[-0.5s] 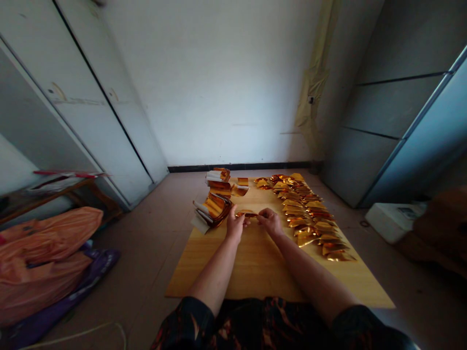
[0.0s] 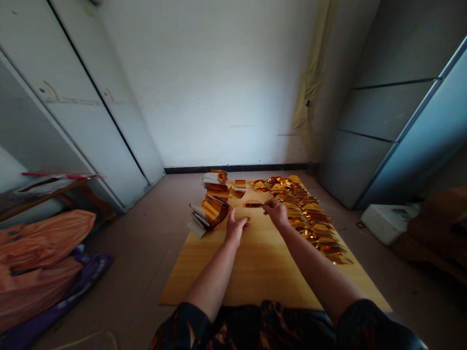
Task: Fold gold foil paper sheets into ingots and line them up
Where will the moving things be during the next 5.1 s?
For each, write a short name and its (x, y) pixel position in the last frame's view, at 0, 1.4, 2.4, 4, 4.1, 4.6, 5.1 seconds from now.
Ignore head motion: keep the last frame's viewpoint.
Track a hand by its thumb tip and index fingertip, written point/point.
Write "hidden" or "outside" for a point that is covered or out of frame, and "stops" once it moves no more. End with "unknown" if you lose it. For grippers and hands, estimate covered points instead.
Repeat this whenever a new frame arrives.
folded gold foil ingot: (253, 205) (294, 178) stops
white-backed gold foil sheet: hidden hidden hidden hidden hidden (213, 200) (234, 193)
left hand: (247, 216)/(235, 207) (253, 222)/(251, 216) (222, 211)/(224, 210) (217, 216)/(218, 218) (217, 217)/(218, 218) (206, 200)/(207, 200) (218, 200)/(220, 200)
right hand: (264, 205)/(265, 206) (298, 190)/(298, 190) (260, 222)/(259, 224) (258, 222)/(258, 225) (258, 222)/(258, 225) (258, 221)/(258, 225) (254, 214)/(252, 218)

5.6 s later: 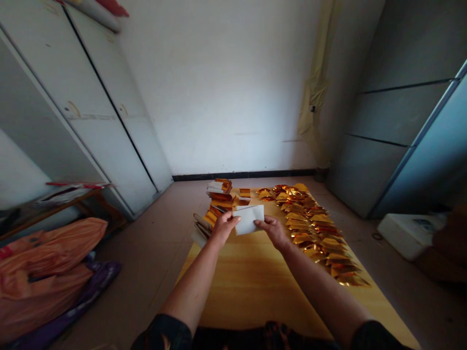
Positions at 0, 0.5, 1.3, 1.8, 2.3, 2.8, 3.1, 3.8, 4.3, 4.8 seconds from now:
white-backed gold foil sheet: (249, 219) (248, 215) (261, 212) (255, 223) (254, 226) (255, 224) (256, 230) (257, 238) (261, 239) (257, 237)
white-backed gold foil sheet: hidden hidden (213, 220) (223, 215) hidden hidden hidden hidden hidden hidden
left hand: (241, 217)/(241, 217) (234, 211)/(236, 212) (201, 222)/(208, 221) (216, 216)/(227, 205) (242, 228)/(247, 226) (243, 222)/(243, 220) (243, 221)/(237, 213) (258, 253)/(264, 242) (252, 244)/(257, 241) (247, 246)/(252, 232)
right hand: (256, 221)/(255, 224) (261, 220)/(264, 224) (267, 221)/(266, 222) (268, 231)/(263, 231) (267, 234)/(262, 232) (271, 220)/(271, 220) (271, 232)/(266, 224) (273, 250)/(266, 247) (266, 240)/(263, 241) (260, 237)/(264, 224)

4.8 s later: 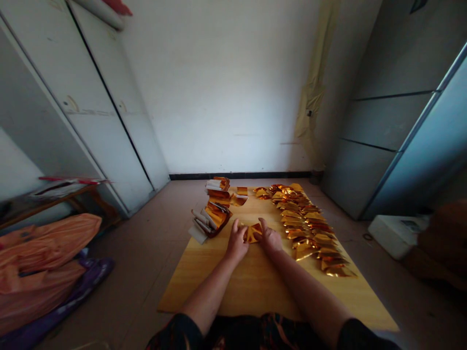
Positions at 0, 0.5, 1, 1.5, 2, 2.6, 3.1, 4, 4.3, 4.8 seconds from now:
left hand: (243, 241)/(249, 228) (242, 240)/(241, 225) (244, 249)/(249, 248) (241, 234)/(243, 227) (243, 233)/(242, 223) (244, 233)/(243, 234) (242, 236)/(243, 237) (241, 237)/(245, 235) stops
right hand: (257, 233)/(260, 221) (256, 234)/(259, 223) (262, 241)/(259, 242) (258, 230)/(256, 230) unknown

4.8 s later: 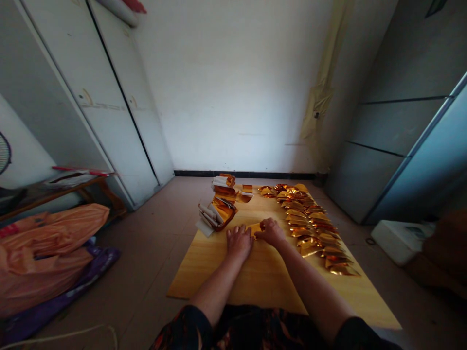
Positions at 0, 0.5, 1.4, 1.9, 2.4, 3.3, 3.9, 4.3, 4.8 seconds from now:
left hand: (252, 236)/(252, 229) (250, 236)/(252, 228) (247, 236)/(252, 228) (251, 236)/(251, 227) (252, 241)/(253, 233) (252, 241)/(252, 230) (248, 234)/(251, 233) (244, 230)/(246, 231) (246, 236)/(249, 237)
right hand: (258, 232)/(262, 229) (258, 236)/(260, 230) (269, 229)/(265, 225) (262, 240)/(261, 237) (262, 239)/(263, 237) (263, 235)/(261, 234) (263, 233)/(259, 233) (264, 226)/(263, 226) (266, 235)/(262, 235)

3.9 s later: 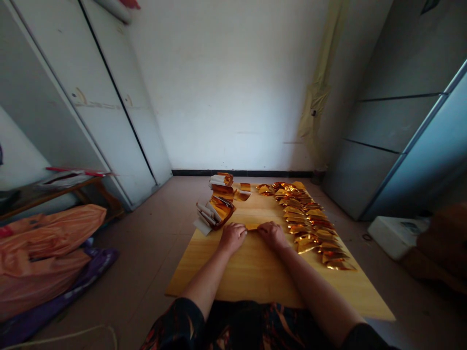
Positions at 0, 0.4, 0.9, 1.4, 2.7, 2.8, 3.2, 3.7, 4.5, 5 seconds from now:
left hand: (245, 232)/(248, 231) (242, 228)/(243, 229) (244, 233)/(246, 234) (243, 227)/(244, 220) (249, 230)/(246, 229) (250, 230)/(246, 229) (249, 231)/(246, 229) (241, 232)/(246, 230) (246, 233)/(247, 226) (244, 234)/(246, 233)
right hand: (260, 231)/(257, 230) (261, 224)/(261, 223) (263, 233)/(260, 233) (261, 224)/(262, 222) (261, 228)/(263, 228) (257, 229)/(263, 229) (264, 231)/(264, 228) (268, 226)/(264, 225) (267, 229)/(264, 229) (265, 232)/(262, 231)

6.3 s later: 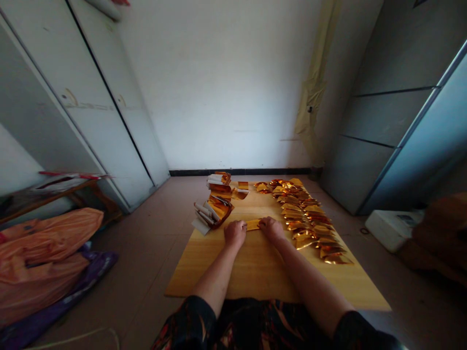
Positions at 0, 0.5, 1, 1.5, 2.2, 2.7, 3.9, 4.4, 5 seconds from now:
left hand: (244, 226)/(246, 226) (243, 227)/(245, 226) (246, 227)/(249, 229) (246, 235)/(250, 233) (245, 235)/(248, 236) (245, 237)/(247, 238) (244, 234)/(248, 233) (247, 235)/(248, 232) (247, 237)/(249, 231)

